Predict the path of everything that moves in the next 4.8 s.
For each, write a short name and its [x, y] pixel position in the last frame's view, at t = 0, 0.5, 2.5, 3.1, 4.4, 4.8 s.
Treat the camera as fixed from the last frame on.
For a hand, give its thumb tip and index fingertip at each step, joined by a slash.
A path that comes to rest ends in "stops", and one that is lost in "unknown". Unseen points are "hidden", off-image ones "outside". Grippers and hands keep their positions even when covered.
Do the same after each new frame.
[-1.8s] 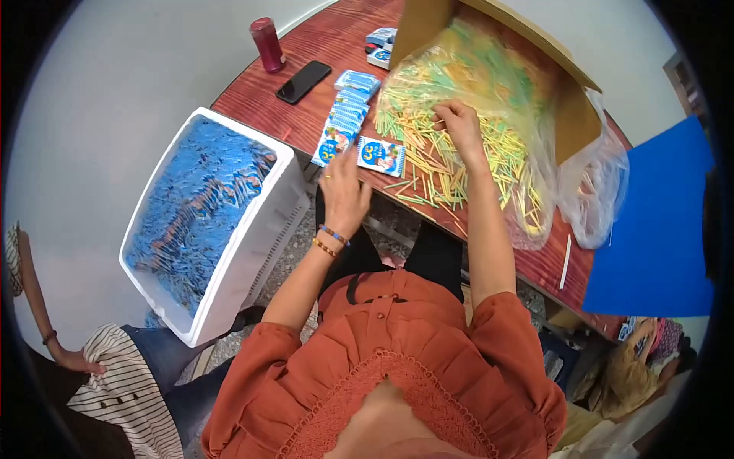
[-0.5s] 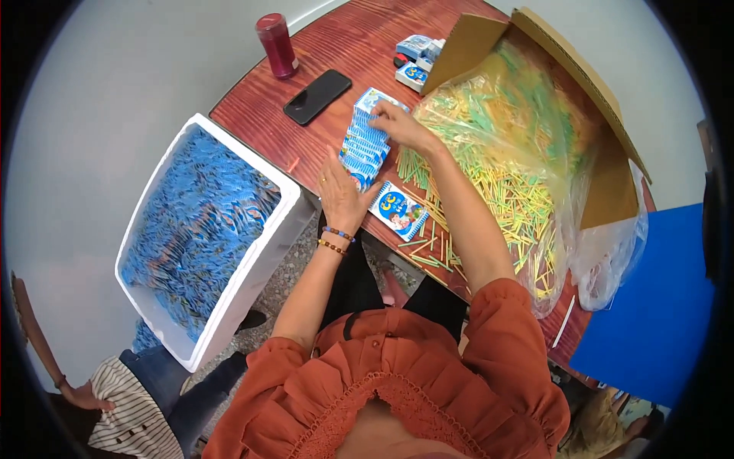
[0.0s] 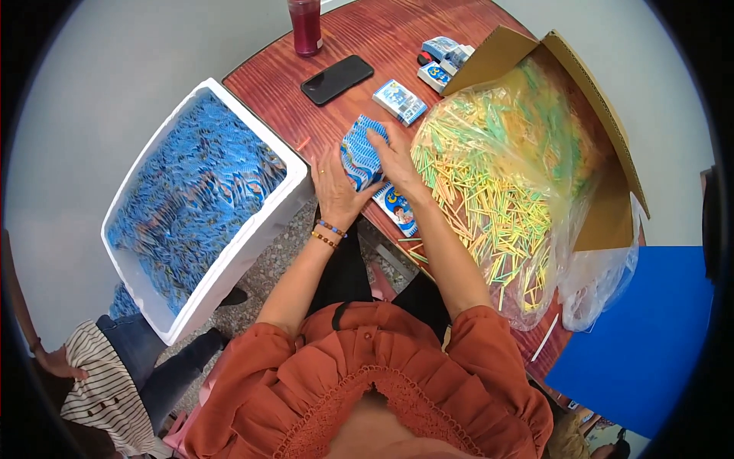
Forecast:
stack of blue candy packets: [362, 153] [371, 141] [189, 203] [191, 205] hidden hidden
left hand: [379, 185]/[339, 143] [387, 177]/[348, 124] [199, 213]/[171, 198] [193, 218]/[177, 219] [184, 220]/[180, 221] [188, 212]/[186, 217]
right hand: [369, 134]/[367, 134] [386, 120]/[383, 123] [188, 209]/[192, 191] [200, 203]/[200, 187] [280, 210]/[274, 203] [332, 248]/[325, 240]

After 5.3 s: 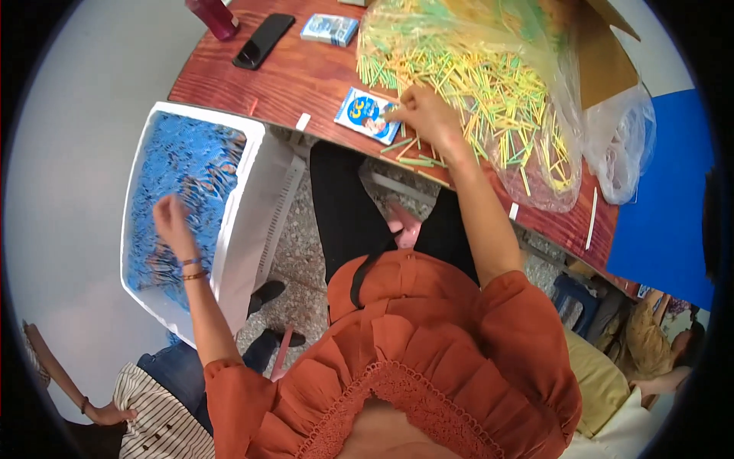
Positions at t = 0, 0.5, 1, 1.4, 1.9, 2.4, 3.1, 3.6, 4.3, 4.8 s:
blue and white candy packet: [369, 115] [374, 105] [401, 105] [406, 103] [400, 101] [404, 100] [402, 104] [397, 104] [423, 107] [432, 105]
bunch of yellow and green candy sticks: hidden hidden hidden hidden hidden hidden [515, 78] [530, 86] [534, 92] [495, 97]
left hand: [174, 198]/[176, 198] [341, 101]/[335, 101] [387, 85]/[388, 87] [385, 85]/[391, 93] [378, 90]/[391, 102] [378, 90]/[392, 100] [378, 95]/[391, 103] [379, 97]/[391, 104] [397, 100]/[409, 106] [406, 97]/[420, 108]
right hand: [396, 111]/[407, 107] [402, 97]/[401, 96] [417, 103]/[414, 101] [424, 97]/[417, 96] [426, 112]/[426, 99] [485, 109]/[477, 107] [514, 93]/[510, 82] [530, 80]/[523, 73] [528, 83]/[517, 78] [504, 89]/[485, 73]

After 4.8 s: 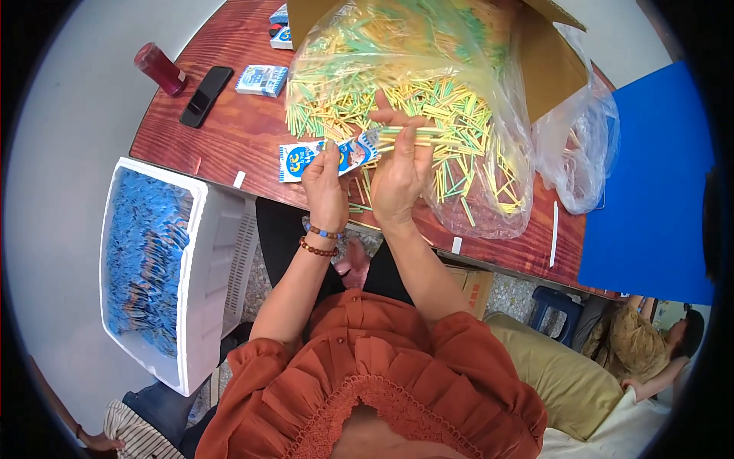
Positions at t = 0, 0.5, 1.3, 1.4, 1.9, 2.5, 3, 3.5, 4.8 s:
blue and white candy packet: [352, 153] [356, 145] [351, 134] [349, 131] [295, 120] [256, 97] stops
blue and white candy packet: [302, 161] [302, 161] [302, 161] [302, 161] [302, 161] [302, 161] [310, 145] [349, 161] [375, 160]
left hand: [329, 146]/[344, 155] [331, 140]/[349, 143] [327, 134]/[344, 131] [326, 132]/[342, 128] [277, 125]/[283, 120] [247, 105]/[247, 107] [261, 132]/[257, 124] [326, 145]/[329, 140] [325, 146]/[340, 156]
right hand: [415, 127]/[396, 113] [389, 117]/[371, 102] [381, 115]/[386, 87] [376, 120]/[388, 94] [303, 114]/[304, 112] [321, 118]/[335, 115] [345, 138]/[350, 139] [364, 146]/[365, 142] [365, 181]/[359, 167]

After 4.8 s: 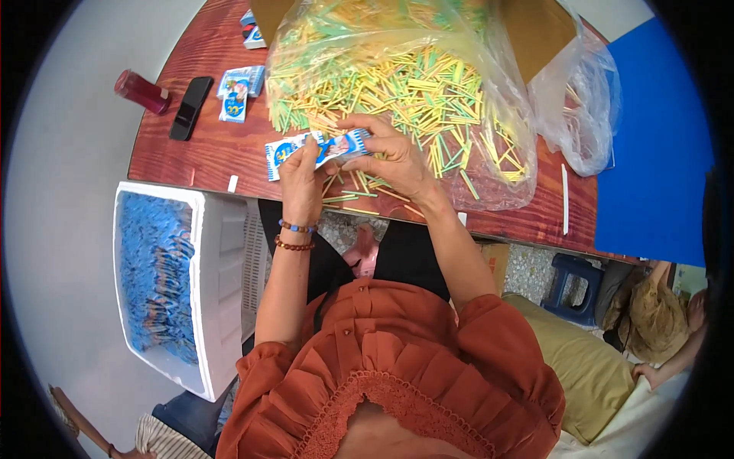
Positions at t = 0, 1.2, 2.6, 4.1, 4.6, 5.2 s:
blue and white candy packet: [339, 146] [301, 144] [327, 138] [316, 109] [259, 100] [232, 103]
bunch of yellow and green candy sticks: hidden [447, 53] [384, 104] hidden hidden hidden
left hand: [308, 138]/[325, 146] [274, 149]/[291, 158] [299, 143]/[318, 143] [296, 118]/[310, 103] [244, 120]/[249, 112] [224, 115]/[227, 118]
right hand: [352, 168]/[344, 154] [440, 56]/[436, 55] [381, 94]/[342, 93] [325, 96]/[329, 64] [266, 90]/[269, 89] [277, 114]/[292, 103]

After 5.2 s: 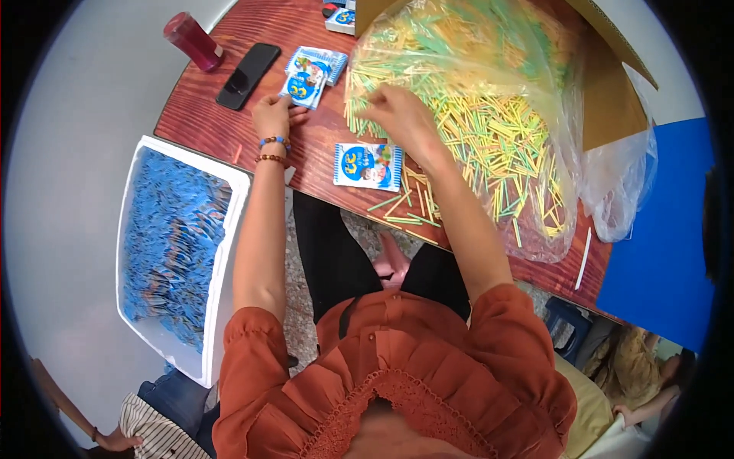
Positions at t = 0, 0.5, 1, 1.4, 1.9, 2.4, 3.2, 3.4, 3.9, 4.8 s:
blue and white candy packet: [368, 166] [388, 150] [411, 155] [414, 163] [421, 164] [408, 165] [399, 165] [398, 166] [408, 164] [417, 153]
left hand: [290, 92]/[292, 96] [294, 97]/[281, 99] [379, 125]/[382, 125] [382, 135]/[391, 136] [385, 143]/[399, 148] [377, 145]/[392, 152] [369, 148]/[384, 152] [369, 148]/[383, 153] [382, 148]/[396, 151] [384, 138]/[406, 133]
right hand: [363, 114]/[378, 106] [402, 141]/[408, 138] [414, 136]/[422, 140] [426, 146]/[420, 149] [429, 184]/[430, 162] [486, 151]/[482, 130] [505, 133]/[506, 120] [513, 128]/[509, 118] [516, 130]/[507, 129] [451, 127]/[429, 113]

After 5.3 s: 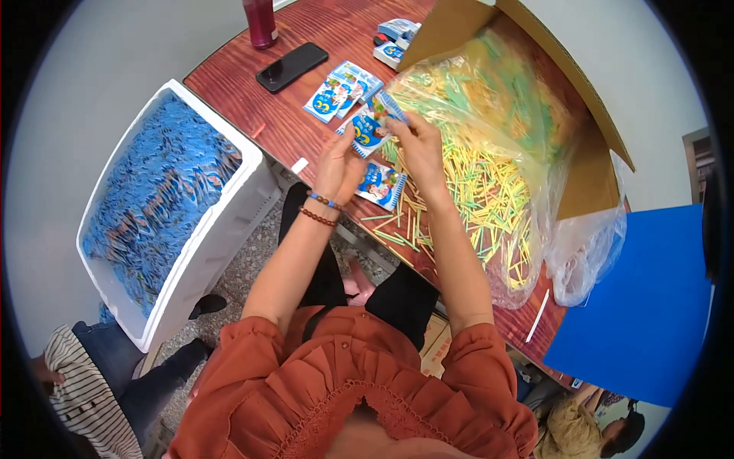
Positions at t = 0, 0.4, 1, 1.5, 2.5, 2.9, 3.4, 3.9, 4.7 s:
blue and white candy packet: [370, 124] [333, 103] stops
blue and white candy packet: [378, 184] [378, 184] [386, 165] [410, 176] [424, 179] [411, 171] [405, 170] [409, 174] [417, 181]
bunch of yellow and green candy sticks: hidden hidden hidden hidden hidden hidden hidden [521, 169] [501, 180]
left hand: [352, 123]/[365, 117] [315, 109]/[311, 106] [332, 125]/[332, 120] [389, 158]/[389, 156] [379, 157]/[386, 172] [366, 157]/[375, 167] [359, 155]/[369, 167] [364, 158]/[377, 163] [372, 165]/[381, 168]
right hand: [387, 122]/[384, 117] [349, 94]/[353, 92] [400, 170]/[404, 170] [414, 173]/[411, 172] [470, 185]/[464, 178] [513, 176]/[508, 164] [513, 181]/[511, 169] [517, 181]/[517, 171] [496, 176]/[493, 167]

